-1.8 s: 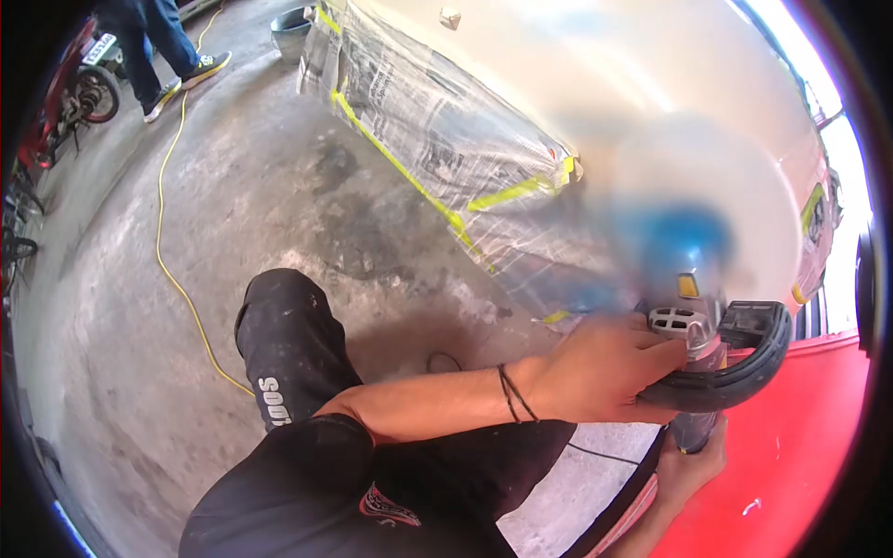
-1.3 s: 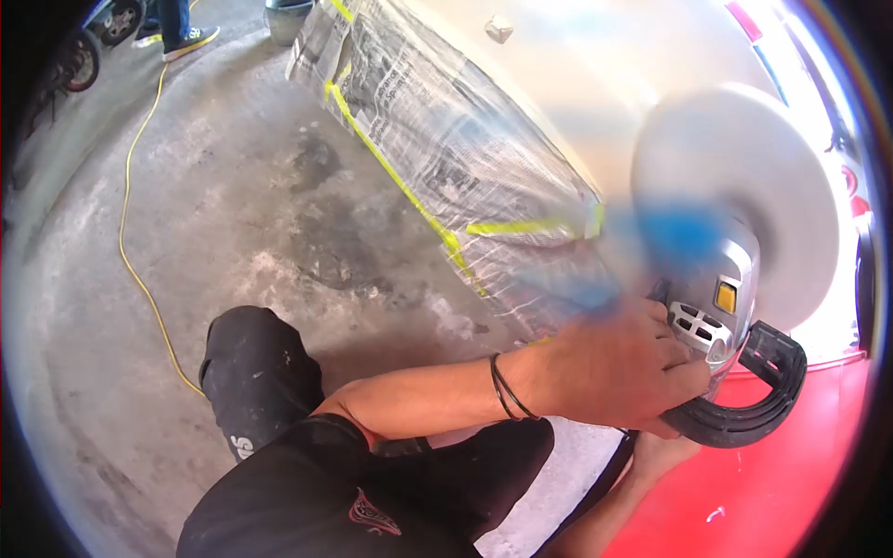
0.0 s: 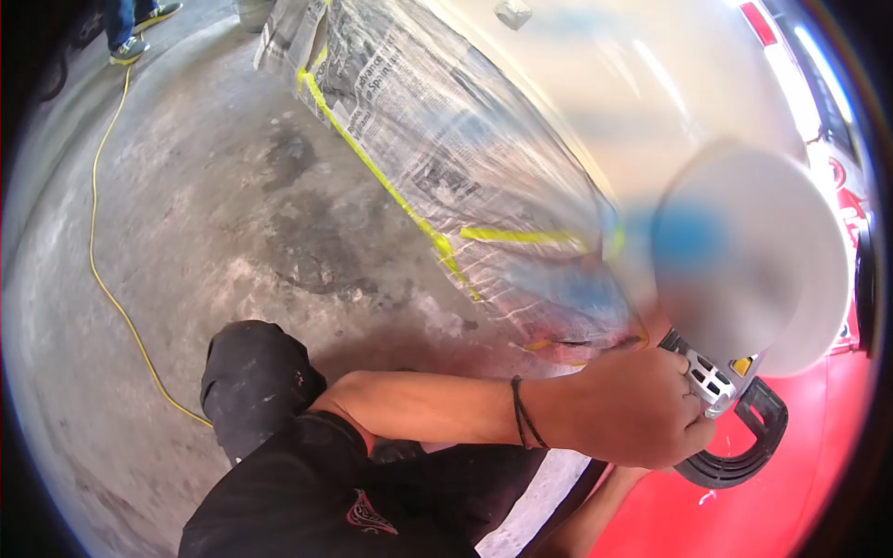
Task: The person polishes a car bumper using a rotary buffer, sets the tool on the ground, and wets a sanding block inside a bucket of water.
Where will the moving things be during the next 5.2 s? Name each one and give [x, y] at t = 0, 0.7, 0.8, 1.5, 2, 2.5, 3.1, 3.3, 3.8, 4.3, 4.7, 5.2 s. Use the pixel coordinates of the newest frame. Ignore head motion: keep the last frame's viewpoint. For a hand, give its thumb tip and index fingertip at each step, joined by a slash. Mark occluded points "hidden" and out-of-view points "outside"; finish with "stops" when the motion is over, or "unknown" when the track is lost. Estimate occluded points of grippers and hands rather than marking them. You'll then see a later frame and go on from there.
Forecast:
rotary buffer with white pad: [726, 335] [658, 170] [645, 139] [730, 394] [672, 359] [635, 390] [644, 388] [625, 380] [615, 397] [687, 409] [779, 235] [793, 319]
left hand: [672, 435]/[672, 420] [624, 357]/[621, 292] [619, 321]/[605, 244] [664, 462]/[667, 454] [634, 451]/[665, 439] [582, 463]/[605, 448] [591, 465]/[617, 450] [588, 460]/[614, 446] [600, 454]/[600, 451] [696, 492]/[697, 485] unknown

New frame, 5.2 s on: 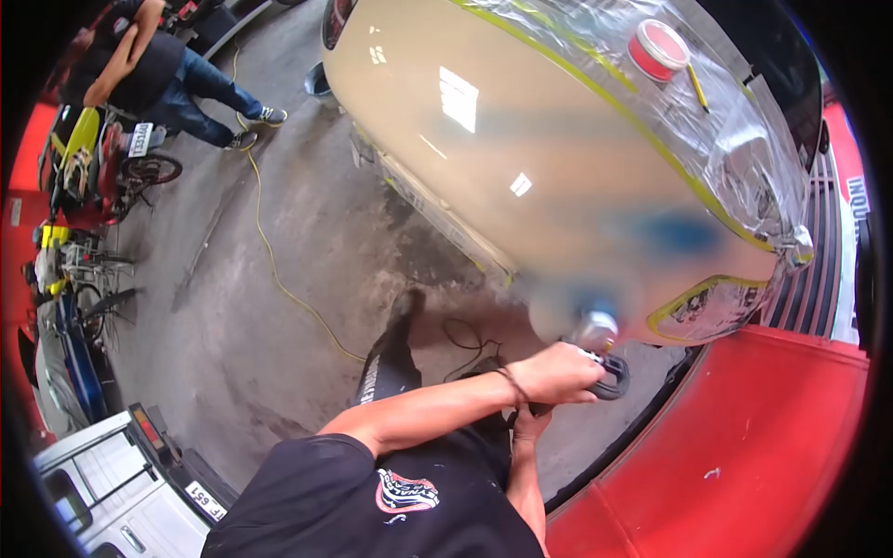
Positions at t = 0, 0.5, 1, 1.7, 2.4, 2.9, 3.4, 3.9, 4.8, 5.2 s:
rotary buffer with white pad: [596, 332] [489, 144] [666, 329] [533, 135] [479, 434] [508, 463] [532, 509] [574, 551] [611, 539] [627, 534]
left hand: [586, 398]/[586, 379] [477, 200]/[479, 173] [669, 390]/[667, 373] [523, 191]/[518, 175] [431, 436]/[430, 442] [479, 473]/[480, 476] [513, 512]/[514, 515] [565, 528]/[568, 530] [590, 521]/[595, 522] [608, 521]/[612, 521]
right hand: [520, 389]/[539, 381] [473, 274]/[498, 269] [569, 370]/[573, 375] [508, 284]/[530, 262] [683, 302]/[698, 272] [684, 265]/[693, 237] [666, 315]/[670, 293] [668, 421]/[669, 418] unknown

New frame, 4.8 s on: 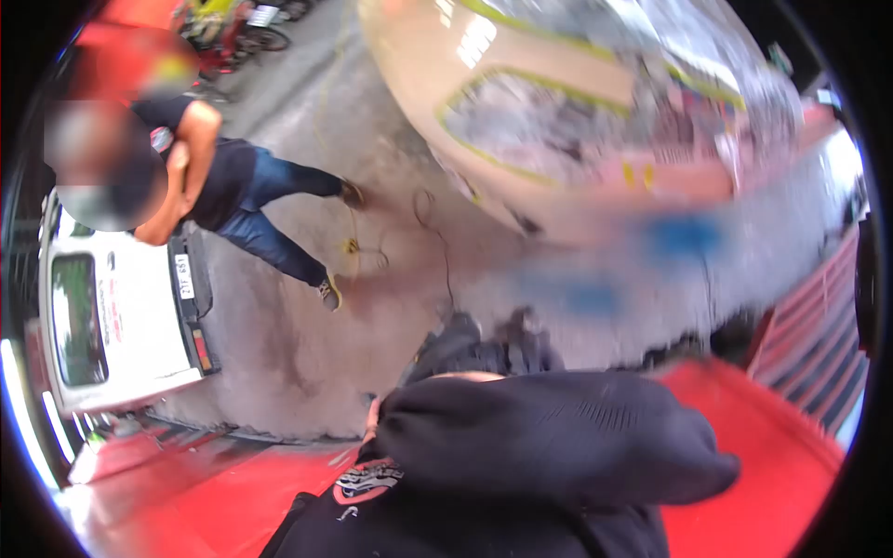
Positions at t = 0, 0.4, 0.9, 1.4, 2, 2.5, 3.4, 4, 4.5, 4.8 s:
rotary buffer with white pad: [368, 410] [379, 416] [421, 314] [408, 258] [450, 225] [477, 242] [474, 250] stops
left hand: [378, 391]/[384, 402] [385, 397]/[389, 404] [401, 311]/[413, 327] [357, 263]/[369, 266] [400, 312]/[397, 309] [393, 303]/[390, 301] [291, 245]/[295, 252] [265, 132]/[266, 138] outside/[301, 3] outside/[317, 1]
right hand: outside/[577, 550] outside [481, 304]/[484, 290] [399, 283]/[402, 291] [447, 247]/[454, 239] [483, 254]/[492, 244] [386, 183]/[394, 185] [353, 73]/[360, 77] [316, 75]/[316, 83] [352, 39]/[355, 44]

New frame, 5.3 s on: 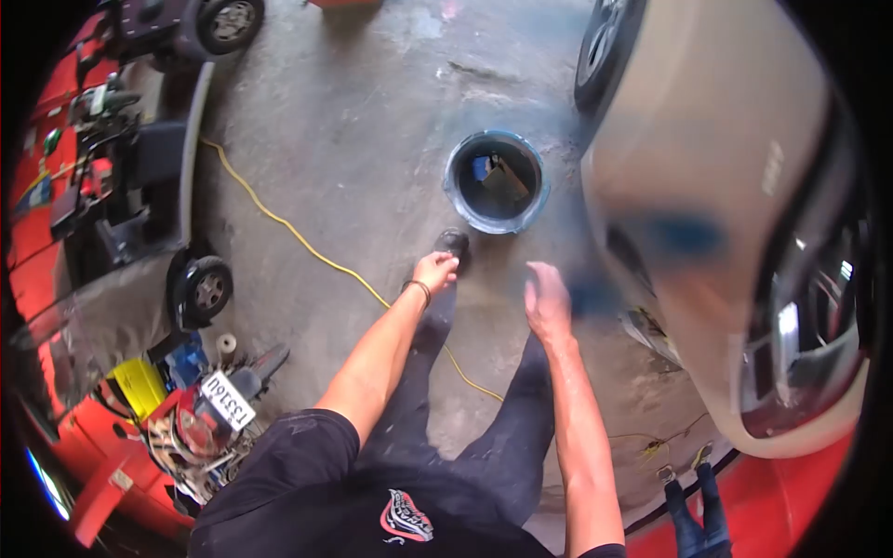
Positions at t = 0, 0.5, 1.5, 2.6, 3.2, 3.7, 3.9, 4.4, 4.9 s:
blue bucket: [497, 181] [500, 183] [600, 377] [625, 381] stops
blue and red sanding block: hidden hidden hidden hidden [629, 390] [631, 408] [634, 415] [633, 407] [640, 412]
grey sandpaper sheet: hidden hidden hidden hidden [639, 380] [634, 407] [631, 411] [647, 394] [644, 395]
left hand: [459, 258]/[454, 256] [469, 215]/[463, 202] [573, 378]/[578, 355] [632, 355]/[631, 350] [643, 381]/[643, 375] [632, 413]/[636, 410] [617, 414]/[631, 416] [646, 401]/[650, 397] [645, 396]/[643, 398]
right hand: [531, 283]/[532, 263] [498, 205]/[502, 184] [597, 378]/[603, 375] [636, 362]/[643, 367] [635, 395]/[636, 391] [635, 413]/[641, 400] [632, 423]/[644, 410] [633, 418]/[642, 406] [639, 412]/[645, 418]

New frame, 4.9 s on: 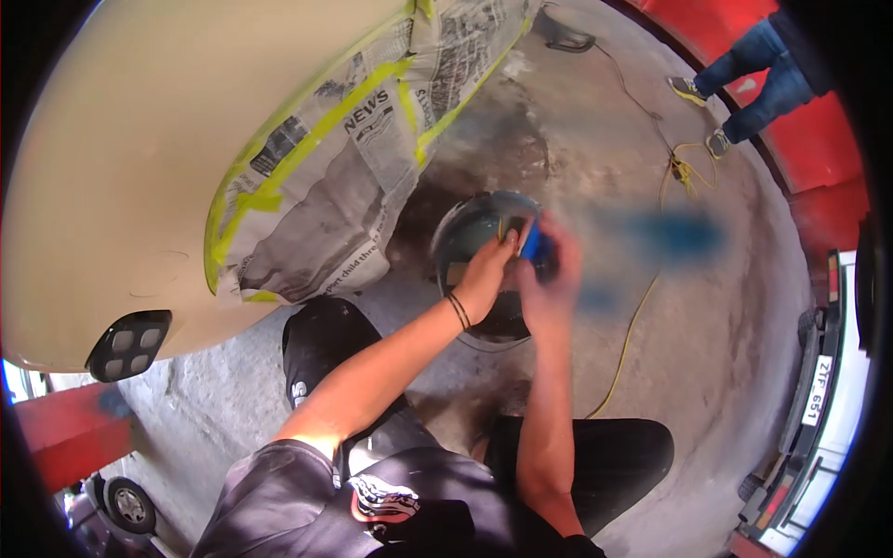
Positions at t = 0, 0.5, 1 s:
left hand: [507, 230]/[526, 229] [525, 248]/[540, 235] [504, 233]/[512, 215]
right hand: [535, 246]/[553, 226] [541, 244]/[551, 245] [527, 250]/[549, 240]

